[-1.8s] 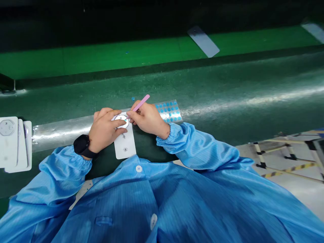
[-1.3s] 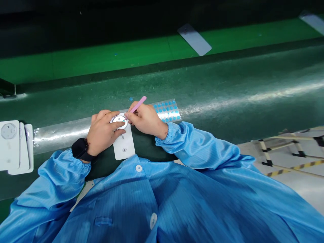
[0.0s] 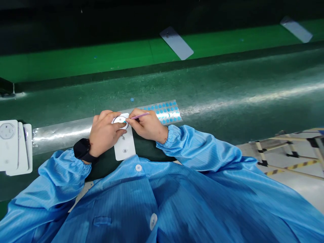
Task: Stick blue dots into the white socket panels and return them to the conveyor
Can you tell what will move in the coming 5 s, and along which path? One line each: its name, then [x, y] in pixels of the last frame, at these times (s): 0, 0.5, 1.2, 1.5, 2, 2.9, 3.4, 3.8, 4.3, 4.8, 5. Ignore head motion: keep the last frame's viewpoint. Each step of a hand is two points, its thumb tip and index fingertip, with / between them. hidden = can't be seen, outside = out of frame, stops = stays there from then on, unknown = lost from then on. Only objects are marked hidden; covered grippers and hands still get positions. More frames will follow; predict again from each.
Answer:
pink tweezers: [138, 117] [137, 117] [138, 116] [154, 100] [175, 87] [156, 97] [150, 97] [149, 97] [134, 99] stops
white socket panel: [124, 138] [123, 138] [123, 137] [122, 135] [82, 48] [44, 37] stops
white socket panel: [177, 43] [177, 43] [177, 43] [177, 43] [177, 43] [130, 68] [124, 138] [123, 135] stops
blue dot sticker: hidden hidden hidden hidden hidden hidden hidden [138, 116] [124, 121] stops
left hand: [123, 129]/[125, 127] [123, 129]/[124, 127] [123, 129]/[124, 127] [121, 127]/[122, 122] [94, 19]/[90, 1] [120, 70]/[112, 75] [109, 125]/[111, 127] [119, 128]/[118, 121] [121, 129]/[120, 118] stops
right hand: [126, 119]/[129, 124] [125, 120]/[128, 124] [127, 119]/[130, 123] [137, 101]/[141, 105] [157, 86]/[159, 91] [141, 105]/[147, 105] [140, 105]/[142, 106] [139, 105]/[142, 107] [122, 109]/[126, 112] stops

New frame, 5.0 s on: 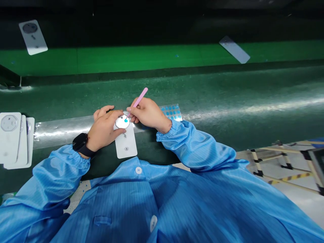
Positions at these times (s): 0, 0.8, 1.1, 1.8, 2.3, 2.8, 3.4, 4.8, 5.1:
pink tweezers: [138, 101] [138, 101] [138, 102] [137, 103] [137, 103] [139, 106] [138, 112] [172, 89] [176, 92]
white socket panel: [125, 136] [125, 135] [125, 135] [125, 135] [124, 135] [124, 135] [125, 136] [108, 103] [92, 60]
blue dot sticker: [126, 121] [126, 121] [126, 121] [126, 121] hidden hidden hidden [105, 85] hidden
left hand: [122, 129]/[123, 116] [122, 129]/[122, 116] [122, 129]/[123, 118] [123, 128]/[124, 123] [122, 128]/[125, 123] [122, 128]/[125, 124] [123, 128]/[126, 124] [105, 92]/[104, 78] [119, 28]/[121, 10]
right hand: [127, 109]/[130, 113] [127, 110]/[129, 113] [127, 110]/[129, 113] [127, 110]/[129, 112] [127, 111]/[130, 112] [127, 112]/[131, 114] [127, 116]/[130, 119] [157, 89]/[158, 93] [159, 94]/[161, 97]

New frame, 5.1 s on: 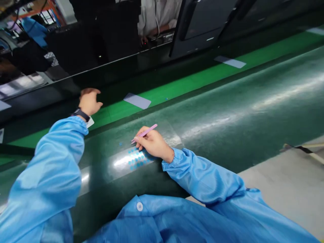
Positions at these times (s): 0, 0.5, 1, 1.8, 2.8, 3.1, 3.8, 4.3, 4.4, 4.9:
pink tweezers: [144, 133] [146, 132] [146, 132] [135, 144] [123, 143] stops
white socket panel: [89, 121] [34, 152] stops
white socket panel: [137, 101] [136, 103] [127, 128] [110, 176] [112, 179] stops
blue dot sticker: hidden hidden hidden [131, 162] [118, 164] stops
left hand: [101, 102]/[100, 94] [131, 104]/[137, 100] unknown
right hand: [131, 139]/[136, 139] [134, 135]/[138, 136] [131, 137]/[139, 137] [129, 153]/[131, 154] [115, 152]/[120, 154] [114, 152]/[117, 155] stops

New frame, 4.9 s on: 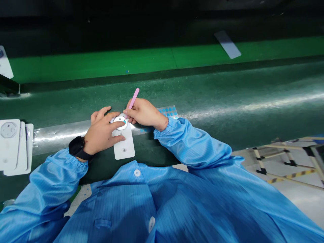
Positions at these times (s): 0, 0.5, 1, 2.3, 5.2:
pink tweezers: [132, 103] [136, 101] [135, 108] [136, 110] [151, 109]
white socket panel: [123, 137] [123, 137] [123, 137] [123, 137] [23, 46]
right hand: [123, 111]/[126, 113] [125, 111]/[128, 112] [124, 116]/[129, 117] [125, 117]/[130, 119] [139, 118]/[144, 118]

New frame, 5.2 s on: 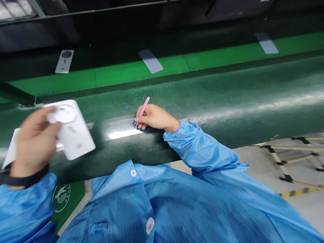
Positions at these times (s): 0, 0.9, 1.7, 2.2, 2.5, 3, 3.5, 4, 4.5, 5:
pink tweezers: [142, 111] [141, 115] [132, 109] [131, 109] [132, 109] [131, 109] [130, 110] [130, 111] [131, 111] [133, 114]
blue dot sticker: hidden [135, 131] [125, 129] [125, 128] [125, 128] [125, 128] [125, 128] [124, 128] [125, 128] hidden
right hand: [133, 120]/[136, 120] [133, 123]/[136, 124] [124, 118]/[127, 121] [124, 118]/[127, 120] [124, 118]/[127, 120] [124, 118]/[126, 120] [124, 119]/[127, 120] [124, 119]/[127, 120] [124, 120]/[127, 121] [125, 121]/[128, 122]

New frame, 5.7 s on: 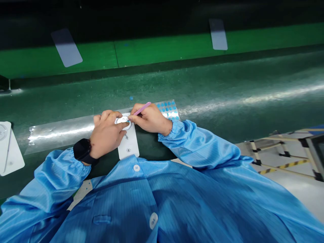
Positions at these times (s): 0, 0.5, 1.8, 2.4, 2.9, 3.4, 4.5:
pink tweezers: [140, 111] [140, 113] [140, 112] [146, 105] [166, 87] [162, 87] [154, 94]
white socket panel: [127, 137] [127, 137] [127, 138] [128, 137] [78, 34] stops
white socket panel: [67, 47] [67, 47] [67, 47] [67, 47] [67, 47] outside [123, 131]
left hand: [123, 130]/[128, 125] [123, 130]/[128, 125] [123, 130]/[128, 125] [121, 130]/[123, 121] [55, 29]/[36, 18] [34, 48]/[9, 46] [117, 126]/[114, 115]
right hand: [128, 117]/[132, 120] [129, 118]/[133, 120] [129, 118]/[133, 121] [130, 110]/[135, 112] [150, 88]/[151, 92] [145, 87]/[146, 94] [141, 102]/[144, 105]

